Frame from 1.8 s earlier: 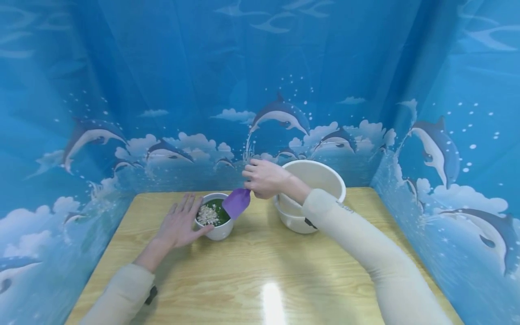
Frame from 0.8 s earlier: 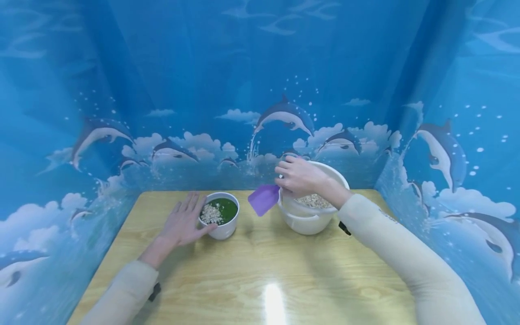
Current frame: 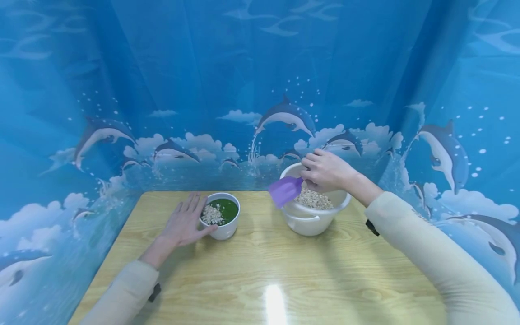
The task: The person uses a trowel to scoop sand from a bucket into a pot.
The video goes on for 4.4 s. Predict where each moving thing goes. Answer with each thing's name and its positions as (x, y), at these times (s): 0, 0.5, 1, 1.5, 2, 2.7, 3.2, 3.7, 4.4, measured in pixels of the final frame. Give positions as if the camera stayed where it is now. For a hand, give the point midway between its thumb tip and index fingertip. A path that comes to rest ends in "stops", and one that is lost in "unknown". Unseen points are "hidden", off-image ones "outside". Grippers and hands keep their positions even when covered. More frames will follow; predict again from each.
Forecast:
purple plastic trowel: (287, 190) (304, 185) (314, 187) stops
left hand: (210, 211) (222, 210) (243, 211) (262, 207) (277, 198) (289, 194) (293, 192) stops
right hand: (308, 179) (323, 174) (332, 177) (337, 180) (335, 181) (330, 178) stops

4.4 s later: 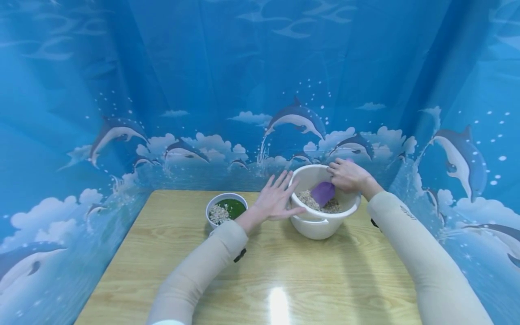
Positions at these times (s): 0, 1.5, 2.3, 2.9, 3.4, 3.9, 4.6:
purple plastic trowel: (324, 192) (320, 190) (315, 192) (312, 194) (312, 197) (312, 199) (312, 201)
right hand: (337, 182) (327, 180) (320, 184) (318, 189) (319, 191) (319, 194) (320, 196)

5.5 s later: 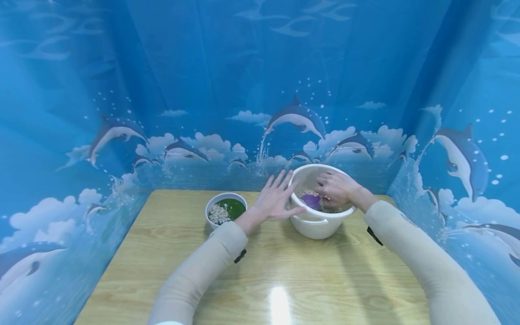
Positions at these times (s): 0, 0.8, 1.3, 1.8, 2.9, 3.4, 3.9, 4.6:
purple plastic trowel: (313, 201) (314, 200) (315, 199) (315, 197) (316, 194) stops
right hand: (321, 198) (325, 197) (327, 196) (329, 194) (336, 191) stops

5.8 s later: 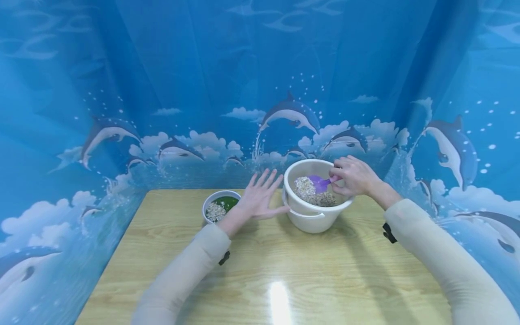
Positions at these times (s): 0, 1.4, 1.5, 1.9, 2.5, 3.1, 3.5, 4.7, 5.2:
purple plastic trowel: (312, 186) (302, 186) (300, 186) (291, 187) (280, 188) (267, 193) (261, 196) (243, 200) (240, 202)
left hand: (285, 191) (256, 198) (253, 199) (242, 202) (225, 206) (216, 208) (215, 208) unknown
right hand: (333, 182) (321, 182) (319, 182) (311, 183) (298, 186) (286, 189) (280, 191) (263, 195) (259, 196)

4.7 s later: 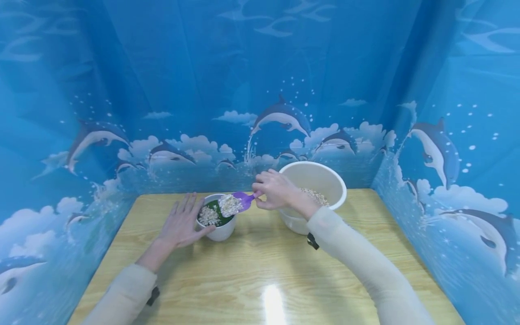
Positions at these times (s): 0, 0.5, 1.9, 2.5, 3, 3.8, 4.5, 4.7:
right hand: (256, 197) (252, 199) (249, 196) (248, 196) (247, 195) (243, 194) (244, 191) (244, 190)

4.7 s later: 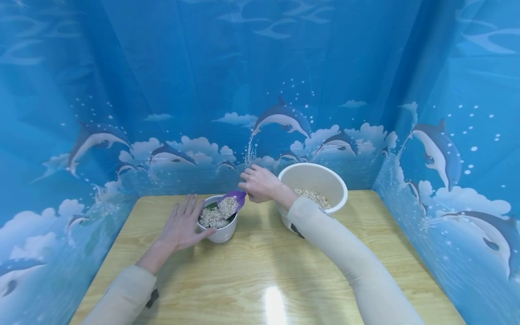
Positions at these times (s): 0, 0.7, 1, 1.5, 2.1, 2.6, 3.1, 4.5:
purple plastic trowel: (232, 203) (234, 200) (235, 200) (235, 198) (235, 196) (234, 196) (232, 193) (241, 191)
right hand: (245, 191) (246, 189) (246, 189) (246, 187) (245, 185) (243, 183) (240, 181) (252, 177)

